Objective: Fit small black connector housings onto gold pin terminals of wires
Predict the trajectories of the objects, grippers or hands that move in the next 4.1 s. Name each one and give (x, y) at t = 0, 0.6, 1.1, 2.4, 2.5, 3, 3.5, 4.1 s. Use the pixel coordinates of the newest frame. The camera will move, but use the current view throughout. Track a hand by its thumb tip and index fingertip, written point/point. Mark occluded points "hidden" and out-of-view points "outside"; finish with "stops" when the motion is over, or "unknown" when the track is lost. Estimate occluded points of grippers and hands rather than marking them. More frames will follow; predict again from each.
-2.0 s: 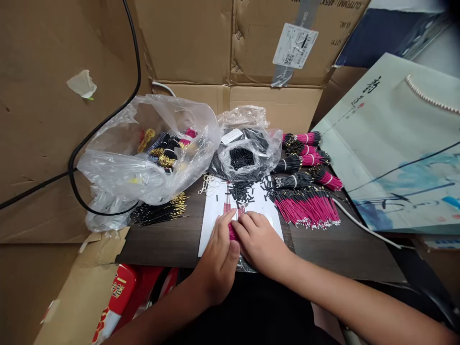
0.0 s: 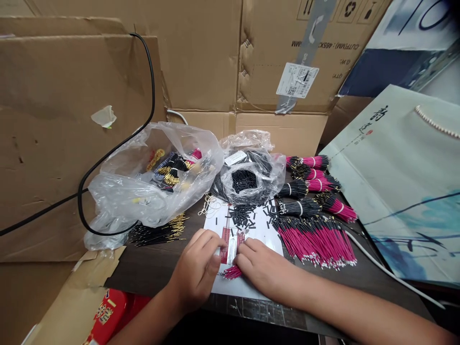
bundle of pink wires with gold pin terminals: (234, 265) (242, 253) (238, 260) (237, 269) (238, 270) (240, 274) (260, 229) hidden
left hand: (219, 255)/(229, 253) (232, 271)/(232, 280) (224, 267)/(231, 269) (205, 243)/(209, 239) (204, 242)/(208, 237) (210, 243)/(214, 241) (255, 239)/(256, 211) (259, 233)/(265, 234)
right hand: (241, 266)/(240, 266) (249, 254)/(238, 251) (243, 263)/(240, 263) (244, 265)/(243, 264) (244, 268)/(245, 266) (247, 268)/(244, 269) (255, 235)/(251, 237) (244, 242)/(237, 243)

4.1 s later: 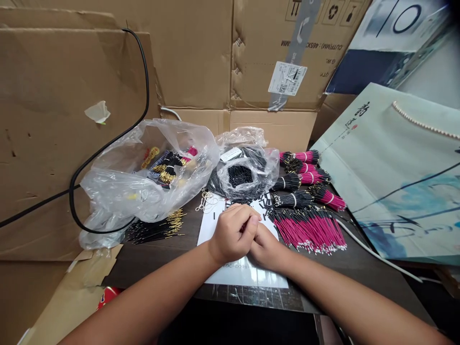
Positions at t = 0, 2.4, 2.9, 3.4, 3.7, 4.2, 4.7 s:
bundle of pink wires with gold pin terminals: hidden hidden (254, 232) (249, 234) (252, 244) (261, 251) (263, 251)
left hand: (256, 221)/(261, 223) (266, 242)/(281, 229) unknown

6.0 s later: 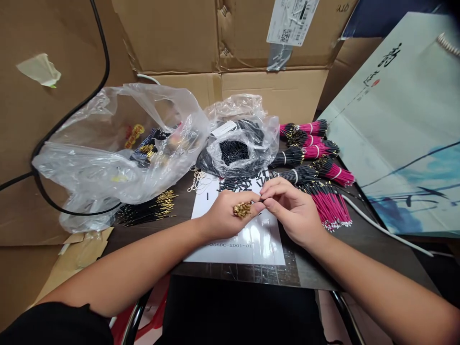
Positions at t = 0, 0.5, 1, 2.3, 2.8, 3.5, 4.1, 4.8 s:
bundle of pink wires with gold pin terminals: (242, 209) (244, 213) (245, 216) (247, 216) (241, 213) (245, 216) (248, 216) (250, 215)
left hand: (264, 209)/(261, 213) (257, 206)/(256, 206) (256, 209)/(256, 208) (259, 212)/(255, 208) (261, 213)/(259, 213) (260, 213)/(260, 214) (256, 213)/(261, 210) (256, 213)/(260, 212)
right hand: (268, 201)/(266, 199) (266, 201)/(259, 195) (266, 205)/(259, 197) (269, 207)/(259, 204) (267, 212)/(263, 209) (274, 206)/(271, 205) (266, 210)/(264, 209) (265, 210)/(264, 208)

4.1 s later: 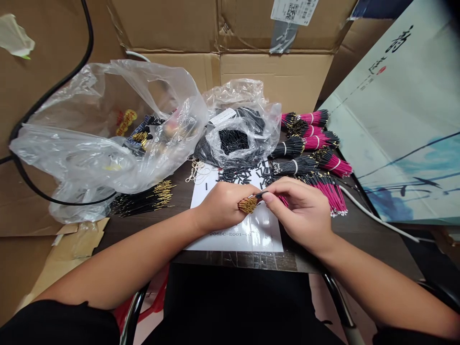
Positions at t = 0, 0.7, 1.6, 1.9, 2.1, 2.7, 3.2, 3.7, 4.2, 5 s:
bundle of pink wires with gold pin terminals: (247, 205) (249, 204) (250, 206) (250, 206) (249, 207) (247, 199) (247, 203) (251, 220) (253, 222) (241, 203)
left hand: (256, 202)/(261, 199) (255, 202)/(259, 202) (252, 207)/(248, 214) (248, 206)/(247, 213) (248, 207)/(250, 212) (275, 217)/(258, 223) (272, 217)/(258, 222) (272, 226)/(246, 228) (275, 231)/(249, 230) (257, 198)/(258, 200)
right hand: (267, 199)/(265, 198) (266, 199)/(265, 196) (266, 205)/(260, 200) (269, 205)/(258, 201) (268, 206)/(255, 199) (266, 209)/(257, 186) (266, 209)/(252, 193) (253, 185)/(251, 184) (248, 179)/(250, 181) (263, 196)/(261, 192)

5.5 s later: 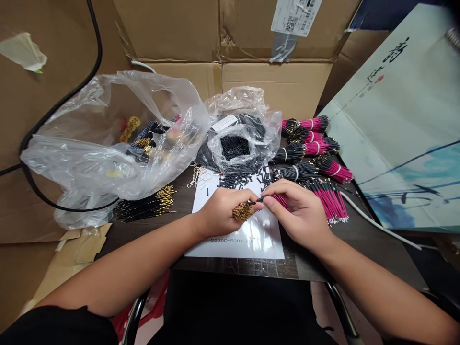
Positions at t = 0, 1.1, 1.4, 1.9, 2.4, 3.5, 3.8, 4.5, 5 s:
bundle of pink wires with gold pin terminals: (243, 211) (243, 211) (243, 210) (249, 211) (250, 212) stops
pinch of small black connector housings: (260, 199) (263, 201) (263, 199) (262, 205) (261, 204) (263, 208) (262, 208) (261, 208) (259, 207)
left hand: (261, 210)/(255, 210) (258, 209)/(257, 210) (261, 208)/(257, 210) (256, 210)/(258, 211) (254, 210)/(257, 214) (257, 216)/(259, 220) (255, 215)/(260, 220) (254, 213)/(258, 216) (252, 212)/(253, 214)
right hand: (267, 202)/(264, 198) (267, 207)/(264, 204) (267, 204)/(264, 201) (270, 208)/(267, 204) (268, 209)/(265, 206) (270, 213)/(266, 209) (270, 214)/(267, 209) (269, 215)/(267, 209) (266, 215)/(264, 213)

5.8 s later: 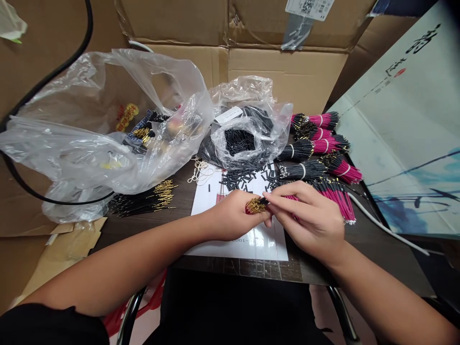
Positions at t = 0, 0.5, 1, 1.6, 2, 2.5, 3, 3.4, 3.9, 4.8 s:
bundle of pink wires with gold pin terminals: (255, 206) (253, 207) (260, 226) (253, 221) (241, 213) (243, 209) (249, 215) (251, 215) (252, 215) (253, 210)
pinch of small black connector housings: (264, 201) (260, 201) (268, 221) (261, 215) (247, 204) (249, 200) (254, 208) (256, 208) (257, 209) (258, 203)
left hand: (272, 216)/(268, 226) (269, 215)/(258, 224) (273, 230)/(256, 236) (264, 221)/(257, 224) (258, 207)/(255, 211) (263, 205)/(257, 206) (266, 210)/(259, 210) (264, 206)/(256, 206) stops
right hand: (277, 211)/(266, 195) (272, 219)/(261, 199) (273, 195)/(263, 178) (238, 177)/(237, 177) (247, 173)/(246, 175) (269, 207)/(262, 198) (279, 208)/(275, 201) (276, 216)/(269, 207) stops

